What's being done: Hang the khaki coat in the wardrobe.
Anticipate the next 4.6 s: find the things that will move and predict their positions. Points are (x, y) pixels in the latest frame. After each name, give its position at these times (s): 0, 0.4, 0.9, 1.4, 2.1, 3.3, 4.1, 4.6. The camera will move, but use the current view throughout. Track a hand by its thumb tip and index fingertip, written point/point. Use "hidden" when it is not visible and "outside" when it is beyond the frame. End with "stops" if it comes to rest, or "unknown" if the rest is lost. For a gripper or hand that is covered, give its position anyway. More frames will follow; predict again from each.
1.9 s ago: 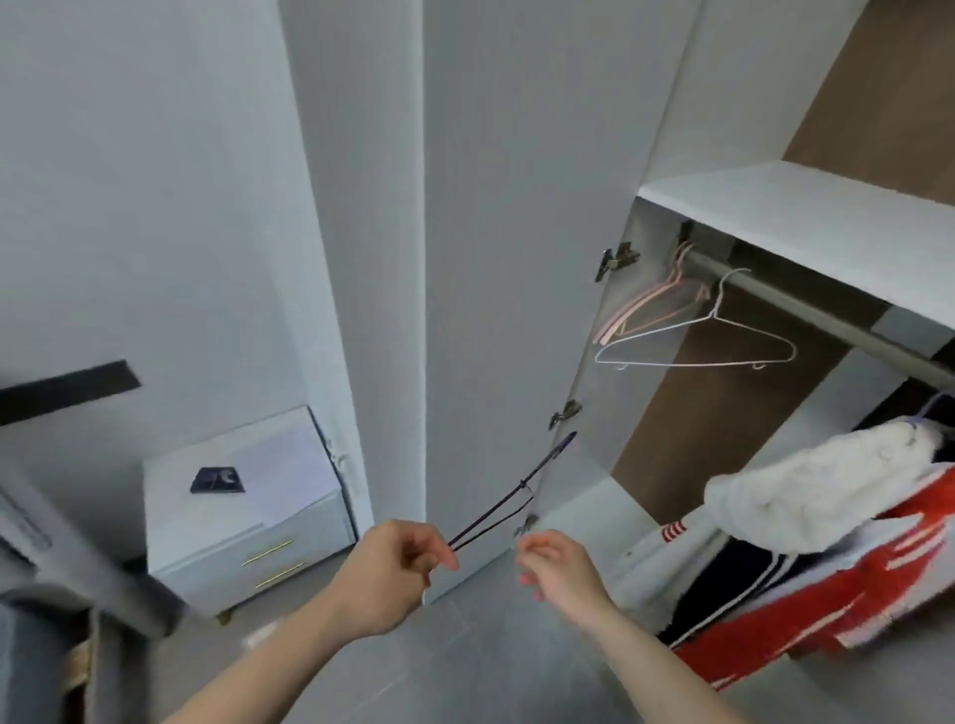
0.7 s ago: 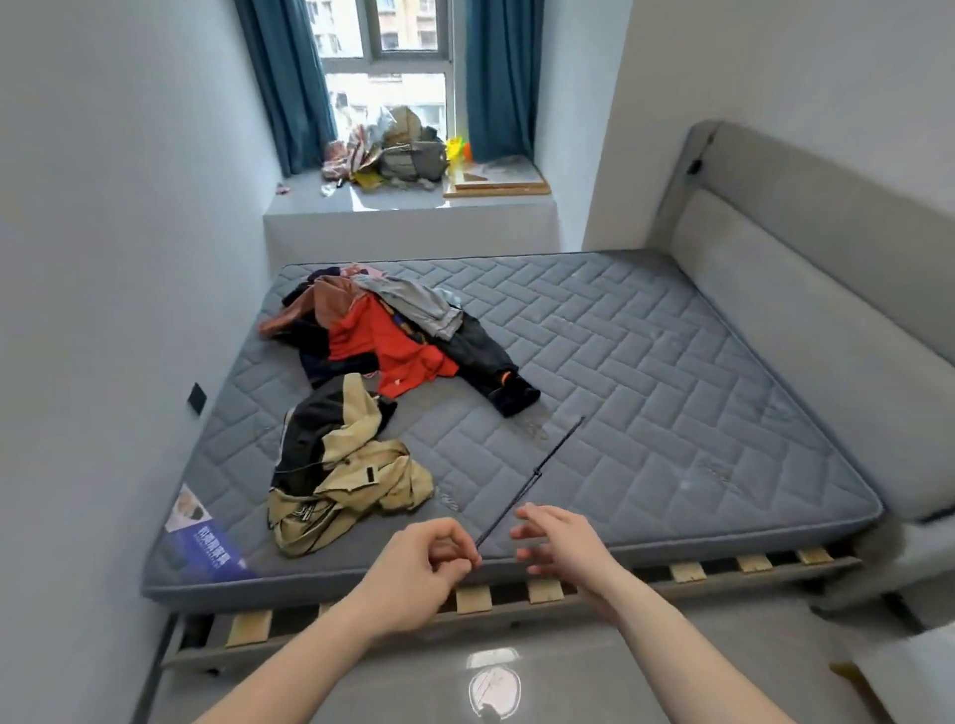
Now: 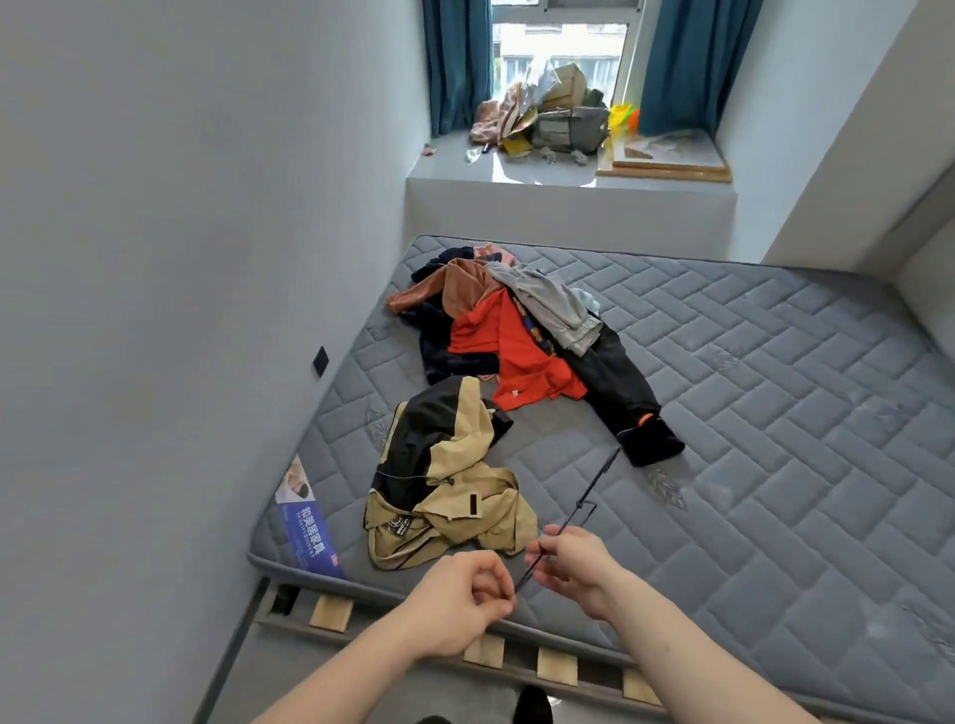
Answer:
dark purple wire hanger: (576, 511) (548, 488) (525, 495) (514, 459) (474, 205) (544, 32) (601, 34) (590, 197)
khaki and black coat: (445, 478) (445, 478) (447, 470) (422, 451) (442, 337) (482, 256) (544, 296) (458, 289)
left hand: (512, 609)/(510, 599) (407, 535)/(411, 526) (431, 521)/(440, 511) (422, 384)/(430, 370) (420, 175)/(429, 161) outside (431, 236)/(445, 246) (361, 65)/(367, 61)
right hand: (541, 544)/(543, 533) (547, 508)/(538, 498) (529, 515)/(520, 502) (472, 486)/(494, 480) (461, 223)/(473, 233) (488, 100)/(498, 94) (599, 144)/(566, 136) (560, 187)/(555, 194)

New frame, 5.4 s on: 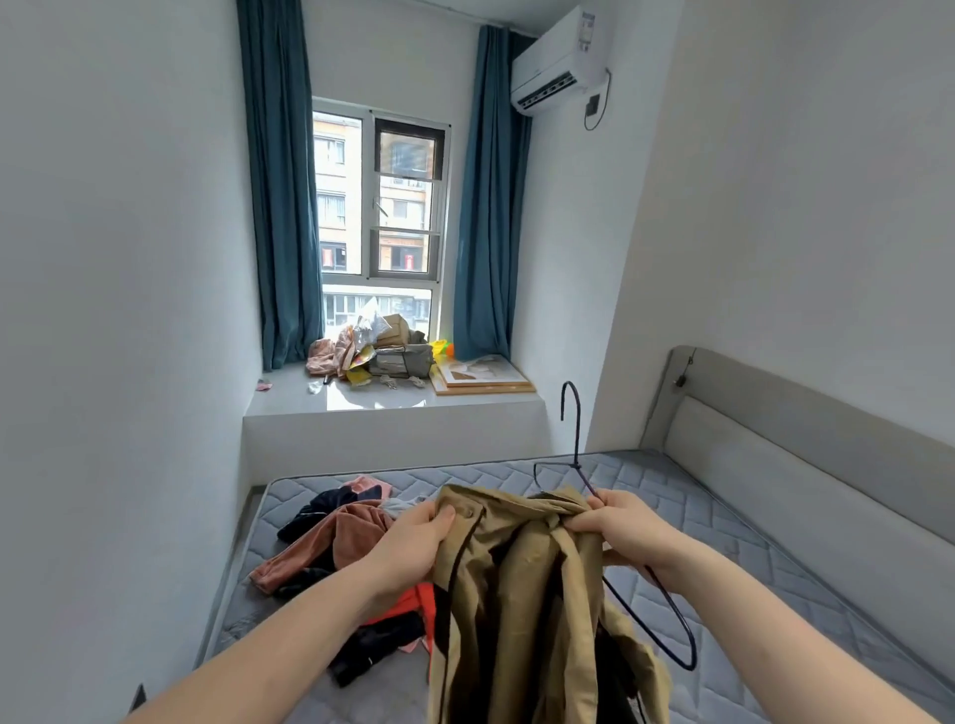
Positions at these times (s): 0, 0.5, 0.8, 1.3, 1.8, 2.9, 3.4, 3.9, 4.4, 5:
dark purple wire hanger: (597, 500) (596, 515) (589, 532) (534, 651) (517, 637) (570, 536) (537, 551) (507, 565) (533, 541) (501, 545)
khaki and black coat: (530, 605) (490, 635) (469, 634) (424, 660) (415, 643) (389, 623) (333, 653) (365, 631) (362, 612) (415, 582)
left hand: (449, 508)/(470, 524) (465, 543)/(472, 489) (432, 480)/(433, 502) (468, 454)/(470, 490) (456, 445)/(464, 483) (406, 437)/(397, 469) (359, 467)/(351, 494) (373, 421)/(375, 447) (380, 390)/(377, 418) (456, 384)/(447, 420)
right hand: (560, 522)/(567, 519) (573, 538)/(572, 535) (551, 558)/(584, 549) (485, 704)/(531, 697) (458, 675)/(485, 649) (602, 522)/(606, 578) (571, 540)/(543, 556) (543, 538)/(520, 546) (570, 516)/(550, 519) (527, 531)/(506, 545)

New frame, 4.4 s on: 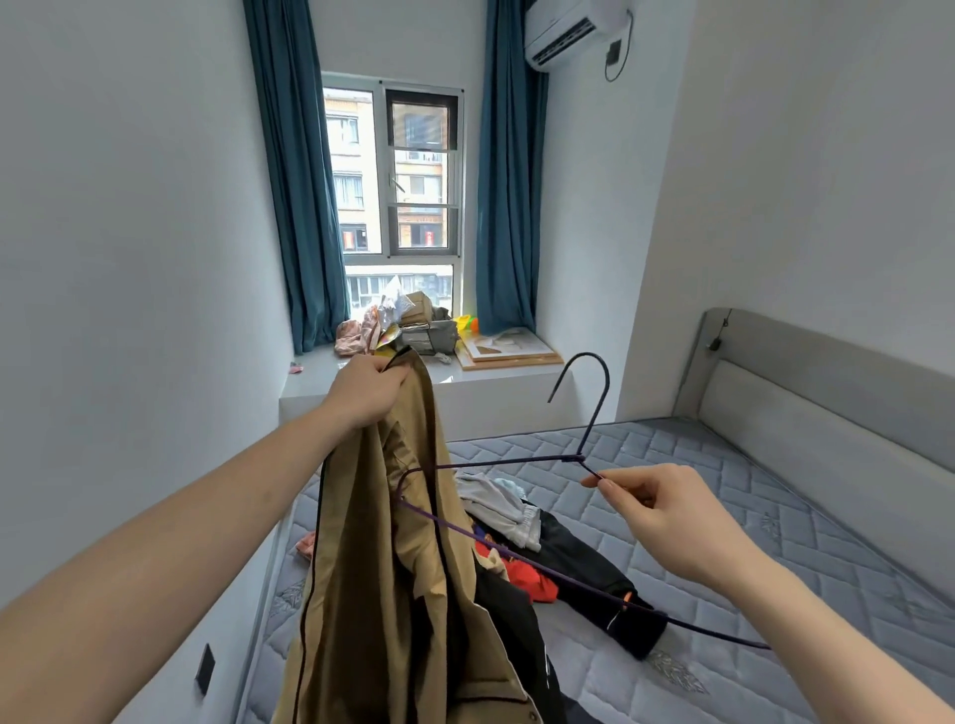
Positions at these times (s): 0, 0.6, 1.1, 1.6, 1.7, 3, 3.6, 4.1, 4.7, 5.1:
dark purple wire hanger: (564, 505) (531, 509) (570, 515) (614, 495) (608, 491) (530, 357) (571, 230) (573, 302) (545, 339) (580, 350)
khaki and black coat: (400, 575) (448, 545) (485, 518) (499, 535) (485, 544) (521, 460) (541, 440) (531, 457) (526, 504) (547, 513)
left hand: (405, 361)/(403, 390) (479, 350)/(472, 387) (496, 517)/(535, 449) (519, 390)/(491, 393) (508, 381)/(481, 386) (414, 333)/(414, 346) (446, 271)/(426, 296) (446, 315)/(434, 331) (490, 404)/(483, 390) (551, 406)/(552, 394)
right hand: (601, 479)/(581, 482) (557, 495)/(537, 508) (590, 480)/(573, 503) (638, 474)/(617, 481) (671, 495)/(657, 492) (713, 222)/(683, 221) (572, 362)/(553, 325) (659, 346)/(670, 393) (606, 399)/(619, 443) (643, 413)/(645, 458)

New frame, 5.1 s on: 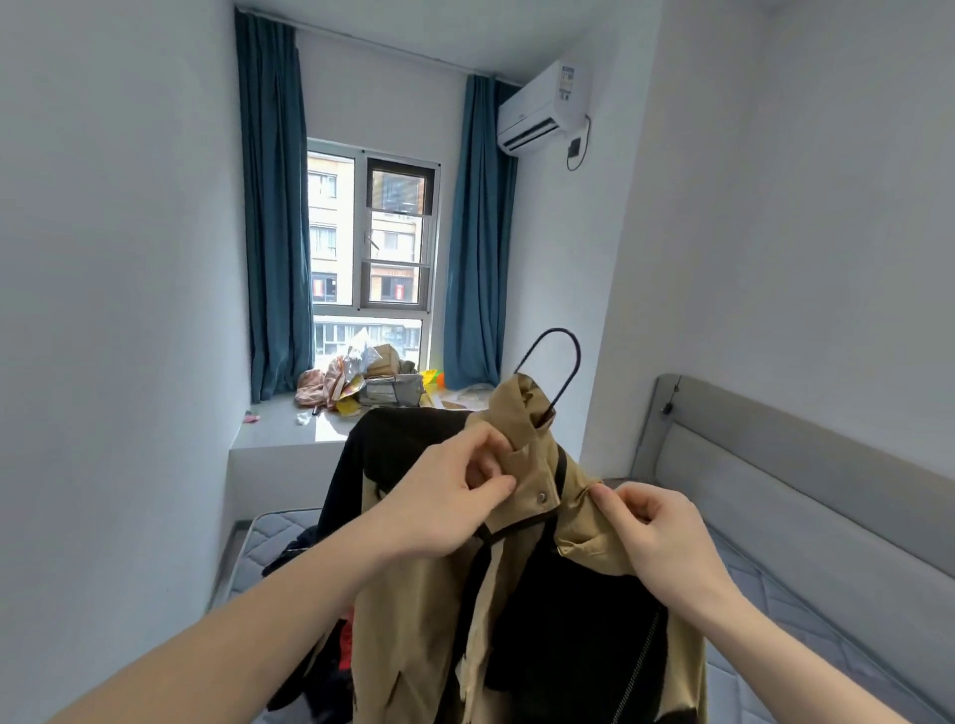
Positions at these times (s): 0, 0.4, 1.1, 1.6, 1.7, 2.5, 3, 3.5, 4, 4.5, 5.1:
dark purple wire hanger: (540, 422) (563, 525) outside outside hidden hidden hidden hidden hidden hidden hidden
khaki and black coat: (507, 582) (523, 691) outside outside outside hidden hidden hidden hidden hidden hidden
left hand: (513, 475)/(515, 464) (513, 536)/(518, 536) outside outside outside unknown
right hand: (597, 484)/(598, 527) (633, 598)/(638, 643) outside unknown

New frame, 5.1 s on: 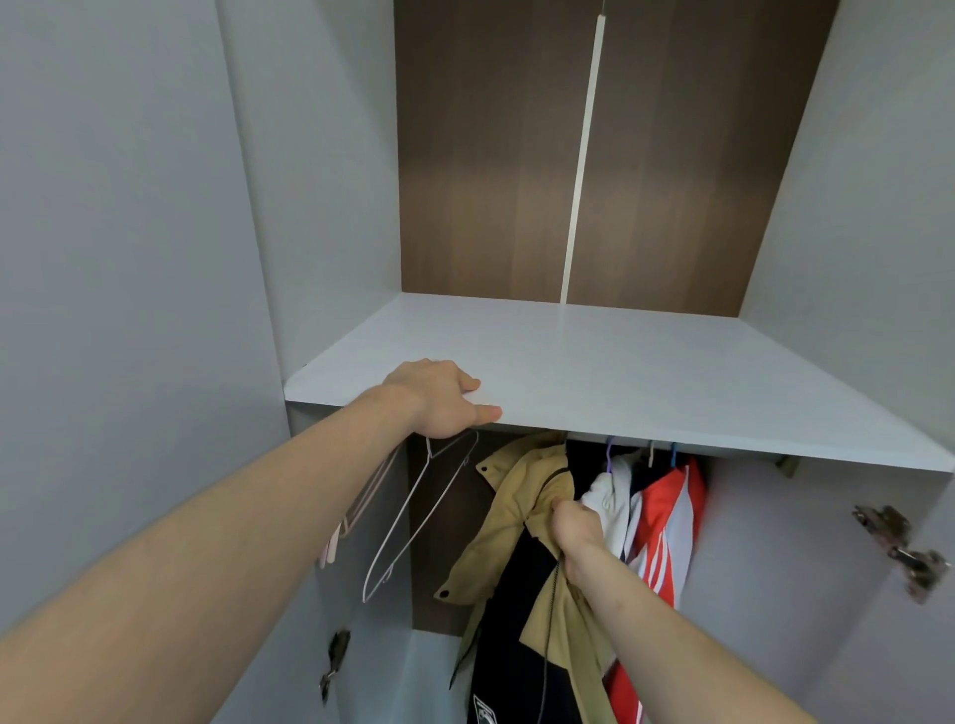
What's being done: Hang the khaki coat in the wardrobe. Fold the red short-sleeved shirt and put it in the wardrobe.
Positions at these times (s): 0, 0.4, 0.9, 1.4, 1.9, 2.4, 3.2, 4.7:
khaki and black coat: (530, 582) (534, 589) (540, 607) (513, 608) (513, 608) (513, 608) hidden hidden
left hand: (499, 404)/(474, 376) (499, 405)/(474, 376) (498, 403)/(475, 375) (493, 406)/(474, 374) (491, 501)/(475, 446) unknown
right hand: (559, 509)/(557, 512) (577, 517)/(582, 529) (568, 530)/(575, 531) (530, 586)/(528, 557) (490, 597)/(487, 567) outside unknown

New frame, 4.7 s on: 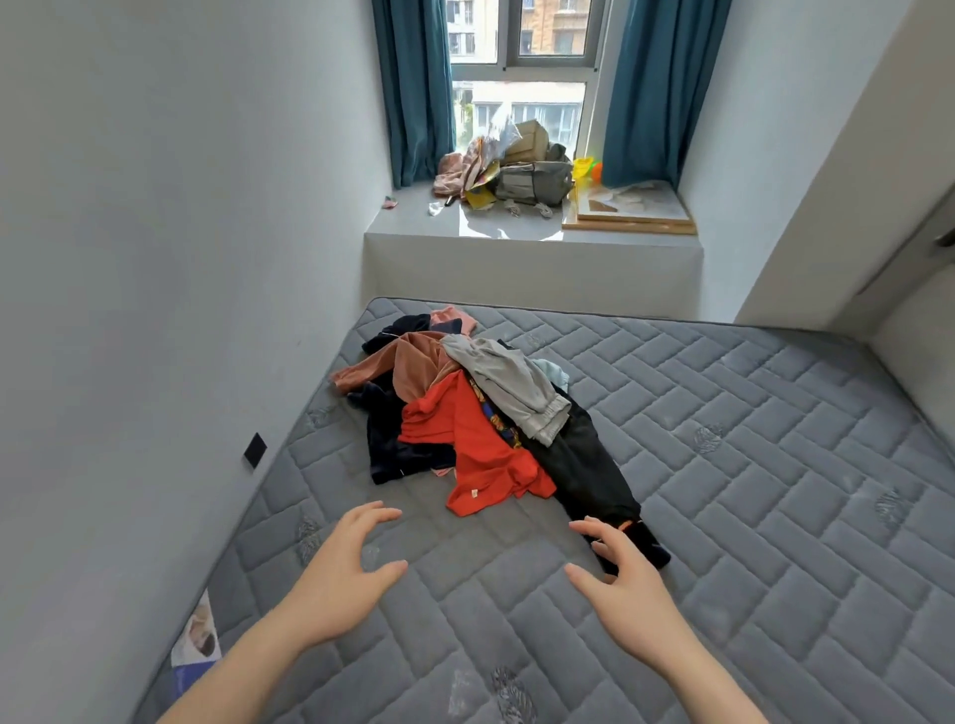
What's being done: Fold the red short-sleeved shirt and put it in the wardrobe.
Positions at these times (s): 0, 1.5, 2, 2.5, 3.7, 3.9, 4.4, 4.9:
red short-sleeved polo shirt: (475, 445) (477, 466) (408, 688) (392, 709) outside outside outside outside
left hand: (402, 564)/(404, 515) (465, 510)/(478, 516) (410, 514)/(432, 538) (307, 598)/(307, 593) (235, 665)/(220, 659) (169, 701)/(149, 685) outside (230, 608)/(237, 597)
right hand: (567, 572)/(567, 529) (557, 625)/(565, 599) (439, 717)/(443, 616) (453, 670)/(424, 639) outside outside outside (433, 624)/(441, 620)

